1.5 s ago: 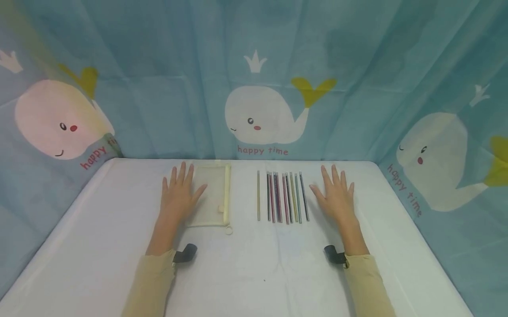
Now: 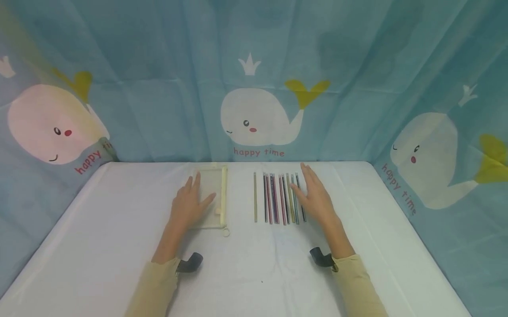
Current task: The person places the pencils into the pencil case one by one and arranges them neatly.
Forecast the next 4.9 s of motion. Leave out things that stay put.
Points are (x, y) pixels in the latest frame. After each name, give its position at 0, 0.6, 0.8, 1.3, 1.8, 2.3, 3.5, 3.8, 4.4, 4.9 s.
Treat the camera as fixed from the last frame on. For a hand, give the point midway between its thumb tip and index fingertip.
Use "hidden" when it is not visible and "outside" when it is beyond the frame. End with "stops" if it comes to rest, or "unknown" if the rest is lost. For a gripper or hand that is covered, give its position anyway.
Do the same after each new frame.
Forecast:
left hand: (198, 184) (202, 192) (204, 194) (209, 201) (211, 207) (212, 209) (209, 207) stops
right hand: (293, 174) (285, 173) (281, 172) (269, 172) (256, 173) (246, 179) (244, 190) (244, 191) (247, 189) (248, 188)

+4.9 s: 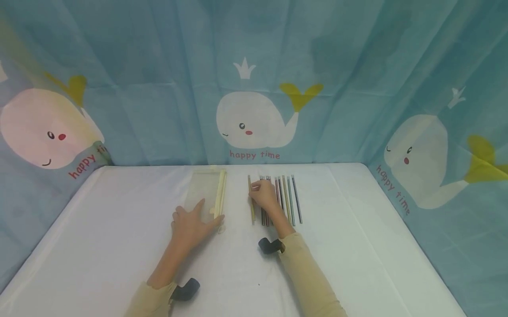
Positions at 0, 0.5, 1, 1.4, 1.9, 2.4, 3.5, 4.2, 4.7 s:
yellow pencil: (251, 200) (245, 201) (241, 204) (236, 205) (232, 203) (227, 202) (220, 200) (197, 197) (197, 197)
right hand: (245, 190) (237, 193) (233, 196) (228, 197) (224, 195) (219, 193) (214, 191) (213, 190) (218, 192)

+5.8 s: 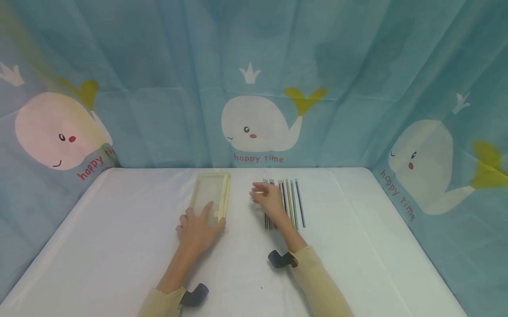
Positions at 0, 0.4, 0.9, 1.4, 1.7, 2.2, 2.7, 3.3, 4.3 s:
dark blue striped pencil: (265, 204) (265, 204) (265, 204) (263, 204) (260, 205) (258, 205) (255, 204) stops
right hand: (247, 190) (253, 188) (255, 191) (254, 194) (252, 197) (250, 200) stops

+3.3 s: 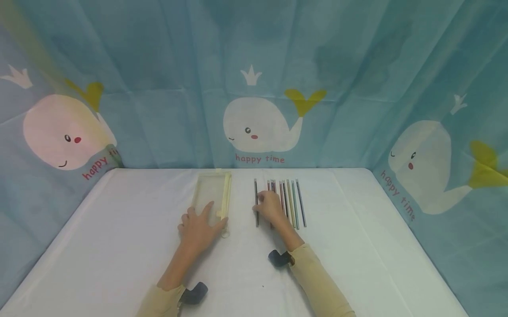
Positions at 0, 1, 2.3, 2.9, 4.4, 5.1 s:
dark blue striped pencil: (256, 203) (255, 202) (242, 204) (236, 205) (225, 203) (201, 202)
right hand: (250, 203) (249, 199) (235, 203) (228, 201) (220, 197) (220, 197)

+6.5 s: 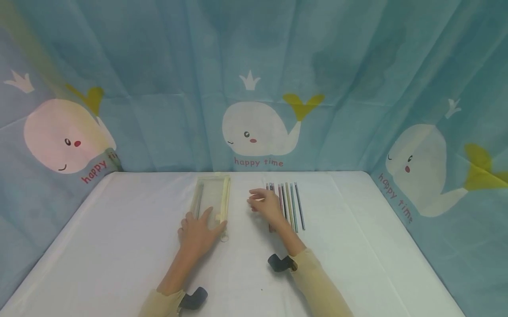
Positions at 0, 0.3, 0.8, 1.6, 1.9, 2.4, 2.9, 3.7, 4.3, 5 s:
red striped pencil: (268, 208) (268, 208) (268, 208) (265, 209) (261, 209) (260, 209) (257, 208) (258, 207) (253, 208) (243, 209)
right hand: (244, 197) (251, 196) (259, 194) (255, 200) (252, 202) (252, 205) (253, 205) (252, 206) (247, 207) (236, 209)

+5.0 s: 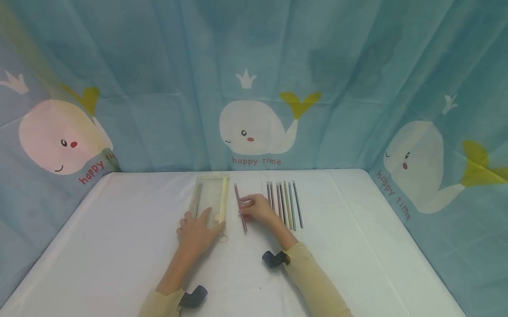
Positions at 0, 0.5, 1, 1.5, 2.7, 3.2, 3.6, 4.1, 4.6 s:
red striped pencil: (240, 208) (234, 208) (229, 207) (224, 205) (200, 206) stops
right hand: (234, 208) (227, 206) (222, 205) (218, 202) (219, 202) (228, 201) (237, 199) (244, 198) (252, 192)

